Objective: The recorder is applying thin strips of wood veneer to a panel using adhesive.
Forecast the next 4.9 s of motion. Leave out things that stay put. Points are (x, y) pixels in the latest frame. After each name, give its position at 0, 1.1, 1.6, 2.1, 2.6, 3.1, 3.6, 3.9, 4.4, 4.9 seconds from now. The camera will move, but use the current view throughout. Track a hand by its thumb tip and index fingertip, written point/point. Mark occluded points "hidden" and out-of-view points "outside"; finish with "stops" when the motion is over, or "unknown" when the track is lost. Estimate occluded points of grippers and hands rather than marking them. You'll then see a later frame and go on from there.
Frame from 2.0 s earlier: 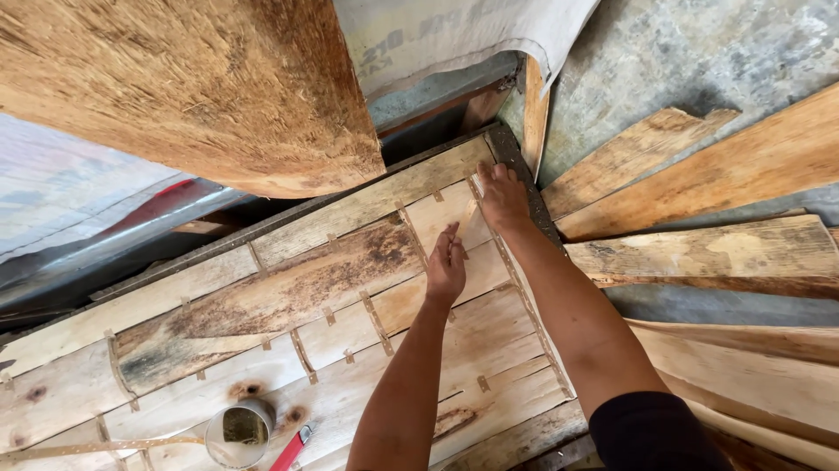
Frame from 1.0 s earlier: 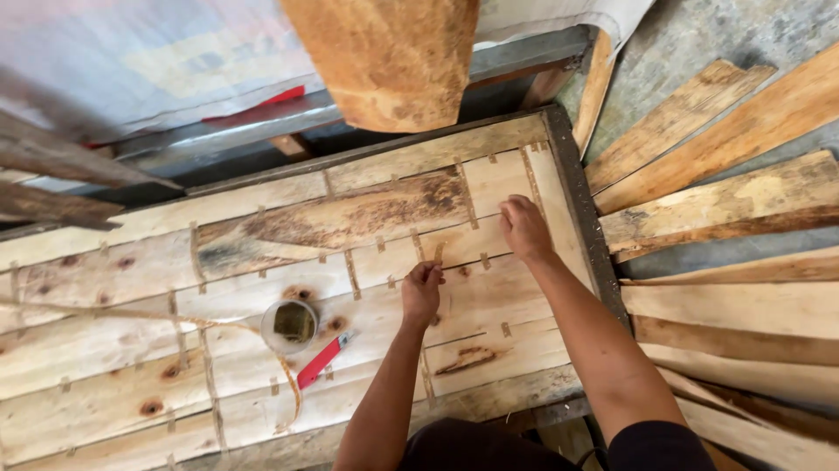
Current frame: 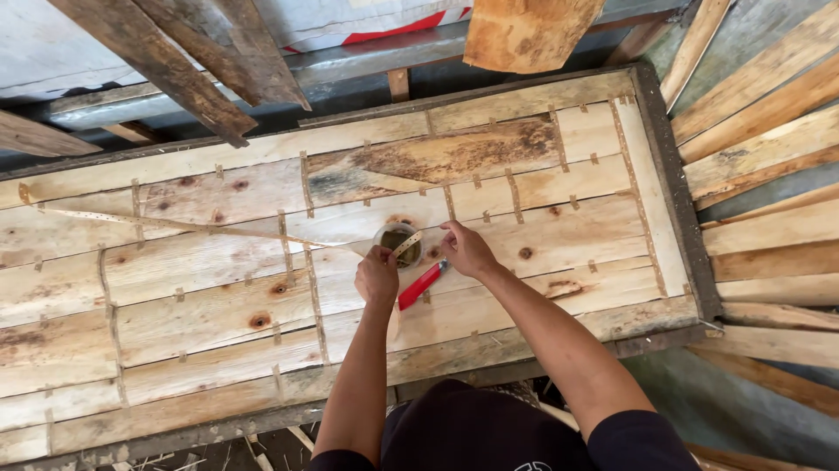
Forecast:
short strip of brown veneer tape: (408, 243) (398, 239) (389, 255) (438, 257) (541, 294) (627, 282) (667, 292) (666, 291) (670, 290) (677, 291)
left hand: (393, 254)/(389, 254) (376, 258)/(378, 253) (374, 264)/(374, 259) (421, 274)/(421, 269) (536, 299)/(532, 297) (604, 318)/(601, 308) (639, 306)/(655, 282) (636, 302)/(653, 280) (644, 303)/(668, 278) (640, 303)/(662, 279)
right hand: (442, 244)/(441, 228) (393, 247)/(418, 236) (401, 233)/(419, 233) (463, 230)/(454, 240) (546, 282)/(546, 282) (628, 296)/(629, 293) (672, 299)/(672, 296) (673, 302)/(670, 298) (674, 303)/(673, 300) (681, 300)/(682, 299)

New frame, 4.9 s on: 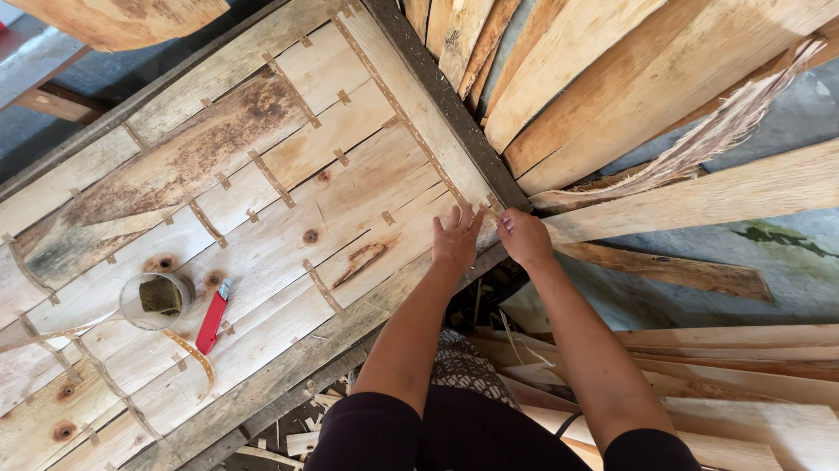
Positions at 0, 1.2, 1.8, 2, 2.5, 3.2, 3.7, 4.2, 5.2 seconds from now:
short strip of brown veneer tape: (494, 216) (487, 211) (491, 214) (490, 215) (489, 216) (491, 217) (490, 218) (489, 219) (487, 241)
left hand: (466, 241)/(481, 206) (469, 234)/(478, 203) (469, 237)/(484, 207) (467, 237)/(484, 208) (467, 239)/(486, 208) (470, 238)/(488, 211) (469, 239)/(487, 209) (471, 237)/(486, 207) (484, 242)/(481, 246)
right hand: (499, 225)/(502, 222) (496, 227)/(490, 199) (490, 225)/(504, 215) (490, 224)/(501, 218) (489, 220)/(499, 217) (488, 220)/(496, 217) stops

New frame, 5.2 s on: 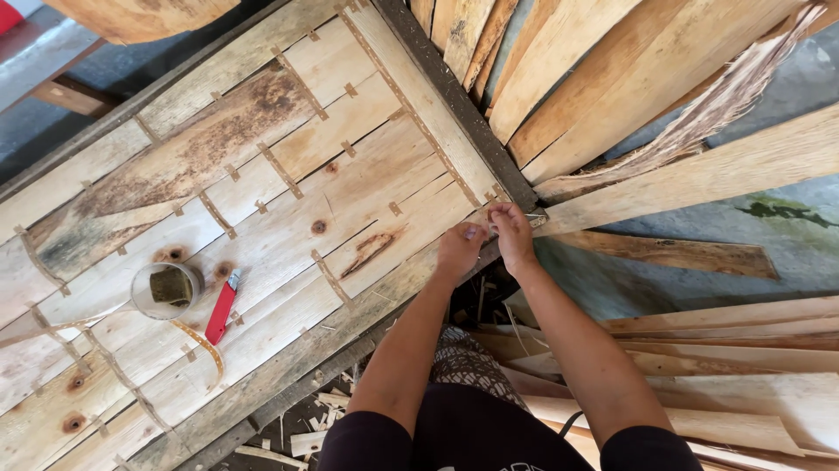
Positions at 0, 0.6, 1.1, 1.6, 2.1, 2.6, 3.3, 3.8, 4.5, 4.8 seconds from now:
short strip of brown veneer tape: (488, 228) (454, 217) (431, 213) (432, 213) (429, 214) (420, 225) (373, 265) (292, 280) (169, 276) (151, 277)
left hand: (484, 228)/(481, 233) (451, 236)/(447, 233) (433, 226)/(432, 233) (433, 228)/(434, 235) (431, 229)/(431, 234) (423, 239)/(421, 246) (380, 279)/(380, 283) (300, 297)/(303, 295) (179, 299)/(185, 298) (142, 303)/(142, 301)
right hand: (494, 212)/(492, 209) (493, 233)/(499, 202) (498, 224)/(502, 200) (491, 225)/(495, 194) (486, 228)/(496, 198) (489, 227)/(498, 199) (475, 226)/(483, 198) (300, 288)/(302, 283) (167, 287)/(174, 276) (157, 282)/(165, 276)

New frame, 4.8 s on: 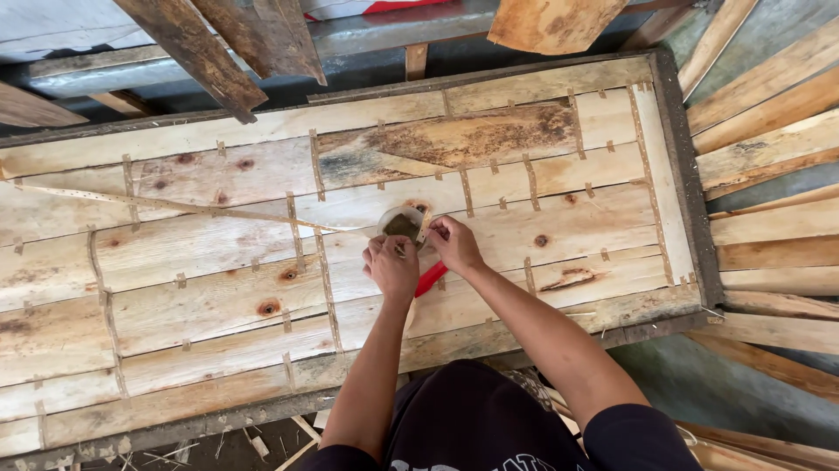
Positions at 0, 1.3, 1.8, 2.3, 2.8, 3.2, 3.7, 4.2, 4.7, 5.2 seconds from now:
short strip of brown veneer tape: (423, 225) (424, 223) (421, 221) (419, 229) (419, 236) (430, 233) (500, 273) (551, 302) (607, 310) (607, 306)
left hand: (409, 244)/(405, 242) (415, 240)/(414, 242) (414, 240)/(413, 239) (415, 242)/(414, 245) (419, 256)/(416, 258) (426, 256)/(425, 254) (493, 296)/(490, 296) (544, 322)/(540, 325) (609, 327)/(610, 334) (609, 320)/(611, 323)
right hand: (426, 231)/(429, 229) (428, 230)/(443, 208) (417, 233)/(436, 214) (417, 229)/(436, 214) (420, 222)/(435, 218) (446, 218)/(450, 215) (520, 254)/(512, 257) (594, 282)/(590, 283) (622, 281)/(620, 281) (610, 293)/(620, 289)

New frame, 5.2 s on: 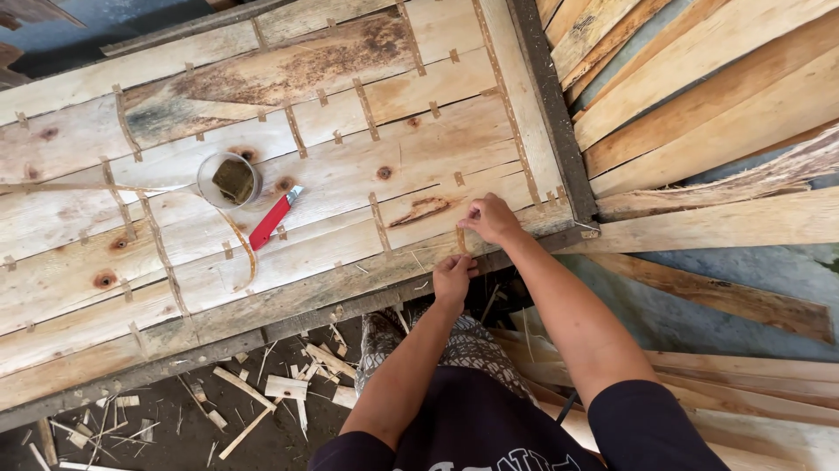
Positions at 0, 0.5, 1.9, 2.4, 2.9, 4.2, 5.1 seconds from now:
short strip of brown veneer tape: (461, 241) (463, 239) (460, 240) (460, 242) hidden (390, 242) (388, 243)
left hand: (467, 255)/(472, 258) (475, 258)/(479, 261) (463, 255)/(465, 261) (463, 255)/(465, 262) (489, 273)/(487, 272) (399, 253)/(394, 259) (398, 251)/(391, 253)

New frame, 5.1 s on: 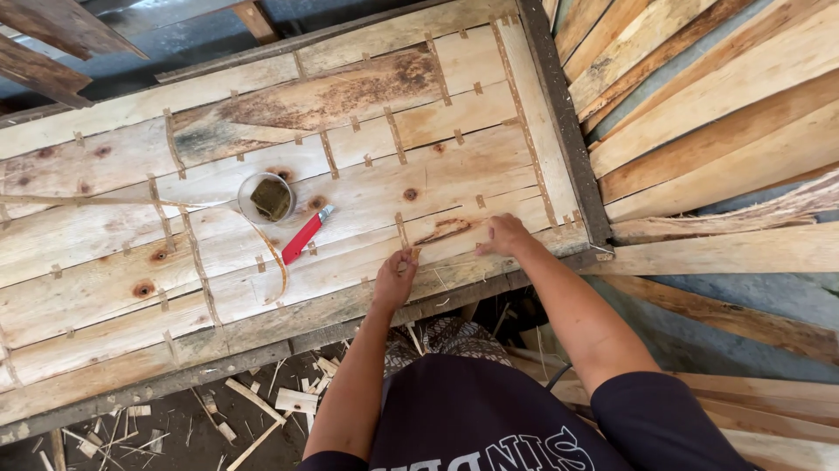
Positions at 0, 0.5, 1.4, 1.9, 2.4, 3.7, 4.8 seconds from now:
short strip of brown veneer tape: (406, 254) (404, 250) (403, 245) (400, 227) (398, 231) hidden hidden
left hand: (415, 261)/(409, 264) (411, 255)/(405, 258) (405, 248)/(405, 255) (400, 230)/(398, 235) (401, 236)/(398, 241) (439, 254)/(434, 254) (421, 276)/(416, 273)
right hand: (478, 254)/(495, 234) (475, 252)/(495, 236) (481, 214)/(505, 209) (484, 210)/(508, 208) (481, 204)/(510, 215) (557, 241)/(575, 216) (485, 239)/(489, 223)

